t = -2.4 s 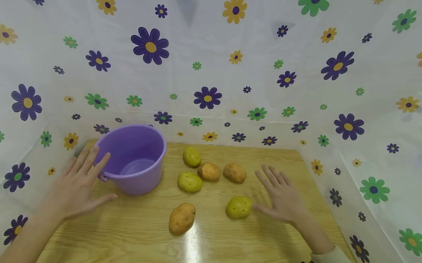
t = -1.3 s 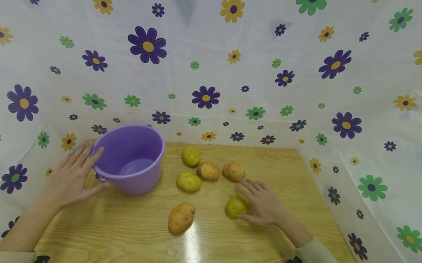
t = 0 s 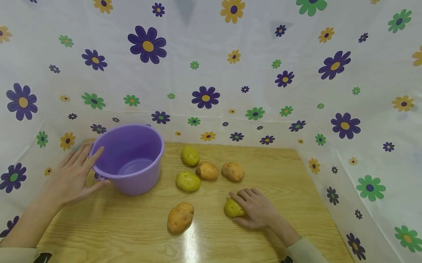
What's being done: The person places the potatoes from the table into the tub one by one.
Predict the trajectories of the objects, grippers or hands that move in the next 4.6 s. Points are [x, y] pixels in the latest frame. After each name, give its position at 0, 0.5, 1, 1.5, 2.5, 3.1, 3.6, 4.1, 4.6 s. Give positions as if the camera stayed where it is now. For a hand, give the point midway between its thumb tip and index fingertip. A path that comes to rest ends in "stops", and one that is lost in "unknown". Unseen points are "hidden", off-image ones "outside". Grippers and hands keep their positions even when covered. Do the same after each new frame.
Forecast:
yellow-green potato: [236, 207] [236, 207] [235, 207] [232, 205] [220, 195] [214, 186] [206, 181] [197, 176] [189, 172]
right hand: [231, 204] [232, 203] [230, 203] [227, 201] [215, 192] [209, 183] [202, 178] [194, 173] [186, 170]

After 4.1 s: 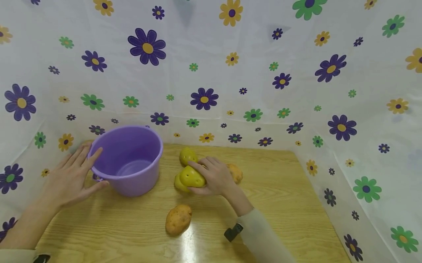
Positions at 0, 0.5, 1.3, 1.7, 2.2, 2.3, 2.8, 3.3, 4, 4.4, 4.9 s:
yellow-green potato: [193, 177] [185, 172] [169, 167] [160, 162] [147, 157] [146, 157] [139, 156] [135, 157] [136, 156] [120, 172] [120, 172]
right hand: [190, 174] [183, 171] [167, 165] [158, 161] [147, 156] [146, 156] [139, 155] stops

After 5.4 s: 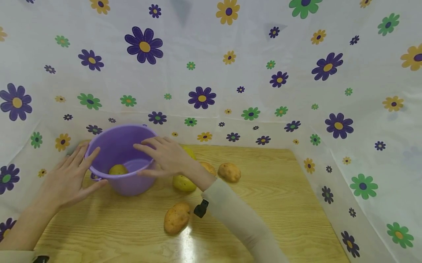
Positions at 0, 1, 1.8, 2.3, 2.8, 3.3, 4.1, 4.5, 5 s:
right hand: [142, 159] [156, 177] [164, 199] [168, 208] [168, 219] [170, 221] [175, 219] stops

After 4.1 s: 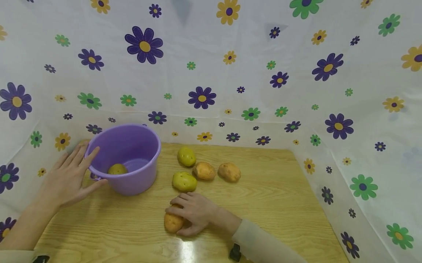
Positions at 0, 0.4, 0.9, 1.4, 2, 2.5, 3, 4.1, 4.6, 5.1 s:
large brown potato: [176, 218] [175, 218] [174, 216] [172, 214] [169, 208] [165, 200] [161, 192] [148, 172] [141, 164] [131, 160]
right hand: [174, 219] [174, 218] [173, 217] [172, 214] [169, 208] [165, 201] [159, 193] [146, 175] [139, 167] [131, 163]

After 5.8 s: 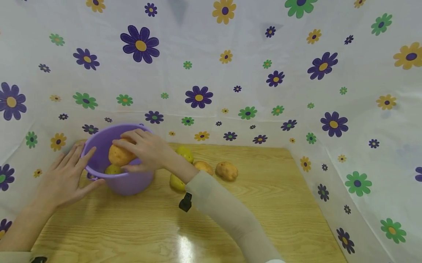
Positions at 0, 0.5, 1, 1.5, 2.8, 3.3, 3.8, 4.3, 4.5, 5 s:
large brown potato: [123, 153] [122, 152] [124, 153] [136, 164] stops
right hand: [123, 156] [123, 154] [124, 154] [126, 152] [152, 167] [163, 176] [167, 179] [171, 181] stops

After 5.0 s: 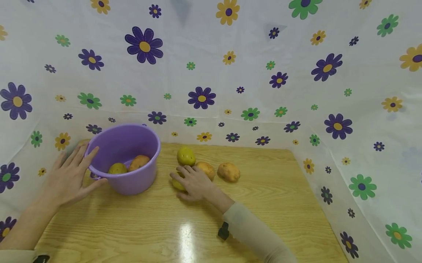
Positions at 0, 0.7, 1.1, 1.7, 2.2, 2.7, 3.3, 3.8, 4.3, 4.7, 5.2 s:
yellow-green potato: [181, 181] [180, 181] [180, 181] [179, 175] [178, 167] [175, 160] [173, 153] [165, 150] [154, 147] [146, 142] [138, 143]
right hand: [176, 182] [177, 183] [177, 184] [175, 177] [174, 168] [171, 159] [168, 153] [161, 151] [149, 150] [141, 146] [132, 150]

